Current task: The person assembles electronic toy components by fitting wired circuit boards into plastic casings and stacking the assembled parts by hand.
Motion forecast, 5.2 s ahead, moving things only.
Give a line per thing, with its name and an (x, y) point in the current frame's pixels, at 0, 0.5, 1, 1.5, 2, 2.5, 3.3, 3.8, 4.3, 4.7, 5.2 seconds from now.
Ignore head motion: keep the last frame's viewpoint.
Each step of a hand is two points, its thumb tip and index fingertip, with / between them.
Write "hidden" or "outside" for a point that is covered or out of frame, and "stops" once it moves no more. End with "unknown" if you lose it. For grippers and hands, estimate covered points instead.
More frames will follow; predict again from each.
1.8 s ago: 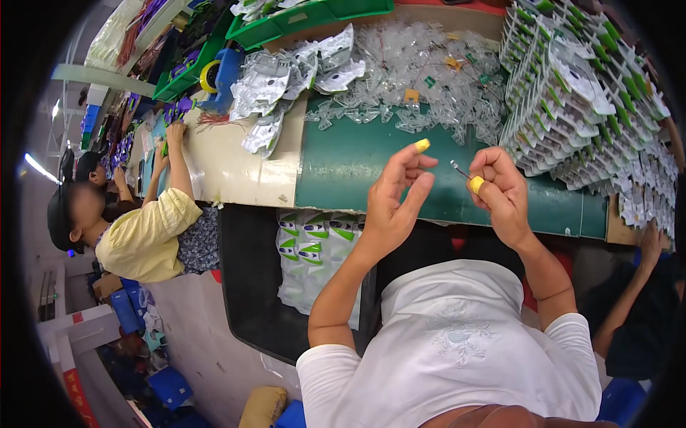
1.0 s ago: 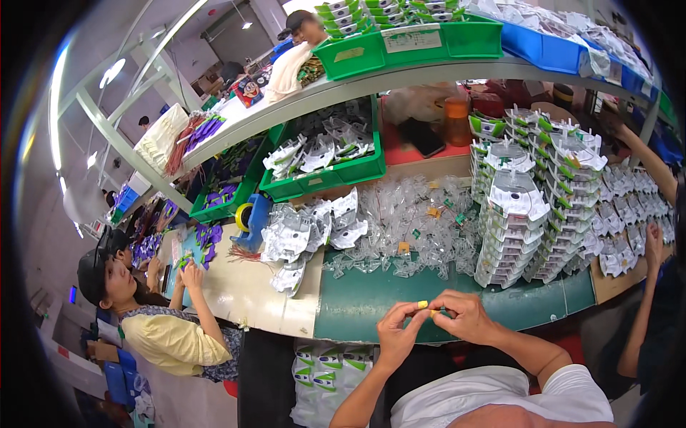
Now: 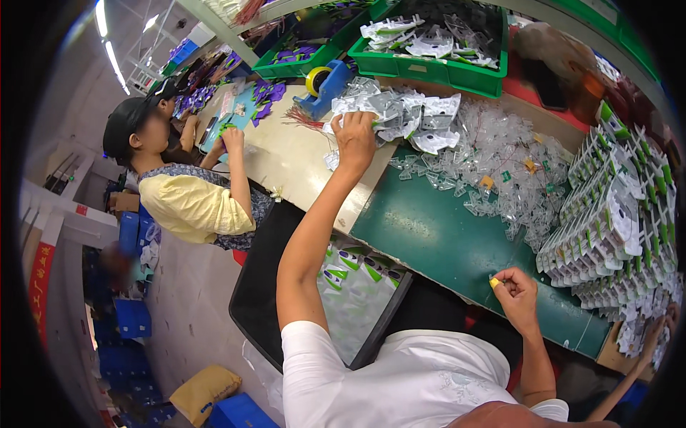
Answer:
wired green circuit board: (493, 278) (506, 278) (516, 281) (517, 285) (520, 289) (521, 281) (498, 277) (483, 274) (524, 268) (502, 298) (460, 293)
white and grey plastic casing: (356, 110) (458, 256) (467, 269) (466, 273) (469, 275) stops
small clear plastic insert: hidden hidden hidden (474, 196) (439, 250) (460, 260) (464, 255) (469, 254) stops
left hand: (366, 129)/(373, 118) (441, 278)/(455, 272) (454, 299)/(459, 280) (472, 204)/(482, 195) (436, 242)/(443, 237) (447, 272)/(453, 260) (459, 276)/(470, 260) (459, 274)/(478, 255) (459, 275)/(477, 257) (460, 275)/(487, 256) (460, 275)/(482, 253)
right hand: (495, 284)/(497, 283) (512, 287)/(513, 283) (472, 283)/(474, 274) (479, 285)/(472, 271) (480, 285)/(477, 276) (479, 283)/(477, 275) (480, 292)/(488, 276) (486, 285)/(490, 274) (486, 284)/(488, 284) (495, 290)/(487, 280) (479, 307)/(477, 297)

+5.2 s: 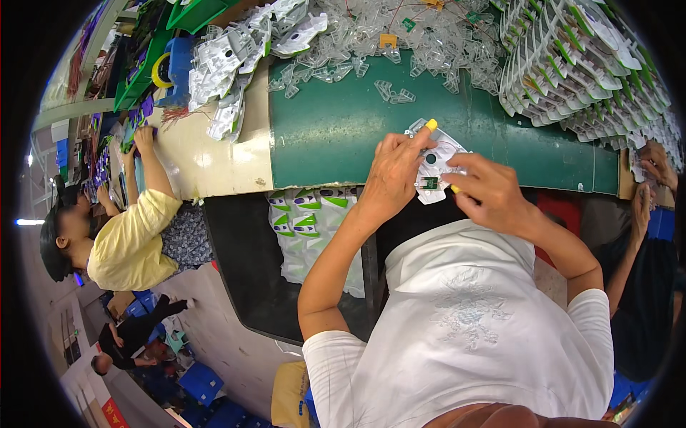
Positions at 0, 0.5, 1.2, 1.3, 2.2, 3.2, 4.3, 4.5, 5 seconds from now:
wired green circuit board: (430, 183) (466, 195) hidden hidden hidden hidden hidden hidden hidden
white and grey plastic casing: (433, 159) (468, 170) (644, 157) (636, 140) hidden hidden hidden hidden hidden
small clear plastic insert: (417, 129) (445, 157) hidden hidden hidden hidden hidden hidden hidden
wired orange and green circuit board: (388, 41) (388, 41) (388, 41) (388, 41) (388, 41) (518, 178) (458, 181) (440, 166) (449, 179)
left hand: (419, 162)/(430, 124) (400, 152)/(405, 126) (442, 153)/(447, 142) (444, 153)/(447, 143) (452, 154)/(457, 147) (447, 164)/(456, 148) (450, 182)/(455, 167) (421, 158)/(421, 139) (240, 129)/(233, 117)
right hand: (461, 189)/(452, 179) (502, 181)/(502, 168) (643, 135)/(643, 127) (648, 143)/(650, 135) (401, 16)/(399, 15) (530, 165)/(519, 192) (462, 183)/(456, 180) (448, 169)/(443, 163) (455, 181)/(455, 178)

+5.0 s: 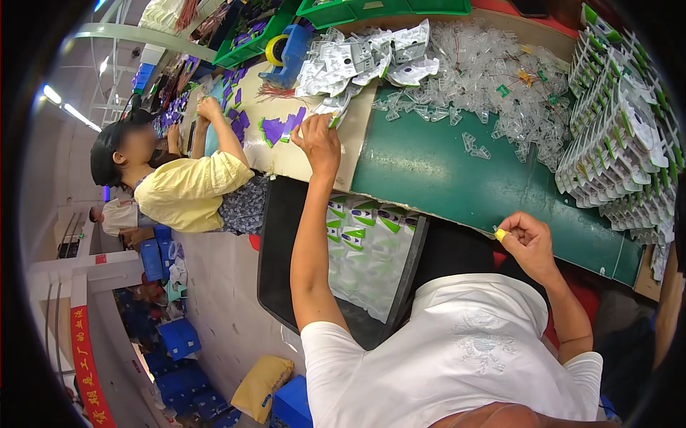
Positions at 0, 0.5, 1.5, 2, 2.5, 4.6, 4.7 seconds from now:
wired orange and green circuit board: (497, 229) (516, 210) (543, 220) (547, 221) (547, 214) (492, 244) (502, 243)
white and grey plastic casing: (331, 109) (467, 209) (480, 216) (484, 220) (487, 221) (495, 227) (503, 228)
small clear plastic insert: (480, 152) (480, 152) (485, 147) (444, 185) (476, 200) (481, 215) (487, 214)
left hand: (333, 129)/(331, 116) (455, 233)/(463, 221) (466, 150)/(483, 142) (446, 192)/(443, 180) (467, 218)/(475, 205) (470, 207)/(481, 187) (469, 205)/(479, 185)
right hand: (501, 234)/(502, 232) (519, 216)/(518, 213) (498, 225)/(489, 212) (503, 229)/(492, 214) (501, 222)/(498, 217) (520, 237)/(527, 230) (527, 241)/(534, 234)

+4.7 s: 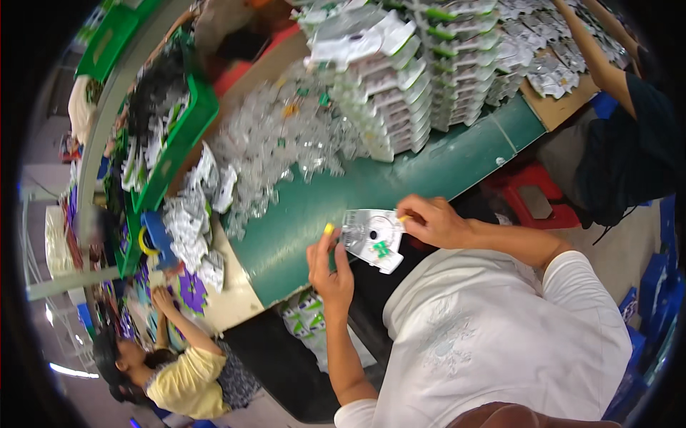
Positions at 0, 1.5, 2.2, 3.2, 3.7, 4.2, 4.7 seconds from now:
wired green and orange circuit board: (282, 139) (282, 139) (361, 213) (379, 232) (379, 233) (381, 197) (372, 228)
white and grey plastic casing: (212, 271) (212, 271) (212, 271) (212, 271) (212, 271) (212, 271) (276, 265)
left hand: (338, 245)/(326, 226) (366, 225)/(365, 219) (355, 230)/(353, 224) (366, 238)/(362, 229) (374, 245)/(366, 235) (244, 268)/(223, 265) (299, 272)/(290, 264)
right hand: (408, 220)/(406, 211) (293, 122)/(285, 120) (341, 175)/(344, 207) (386, 233)/(375, 228) (385, 239)/(377, 237) (381, 201)/(378, 201) (376, 229)/(374, 227)

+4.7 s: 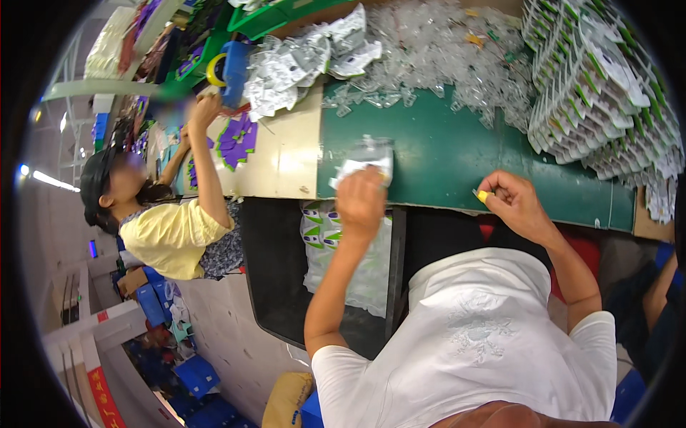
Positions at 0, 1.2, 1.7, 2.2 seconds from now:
wired green and orange circuit board: (478, 194) (525, 189) (523, 179) (527, 175)
white and grey plastic casing: (366, 166) (458, 193) stops
small clear plastic insert: hidden (403, 118) (447, 177) (447, 173)
left hand: (378, 186)/(379, 173) (401, 131)/(399, 115) (438, 195)/(448, 186) (451, 196)/(455, 184)
right hand: (485, 198)/(484, 196) (482, 196)/(466, 183) (475, 195)/(469, 188) (477, 192)/(479, 180)

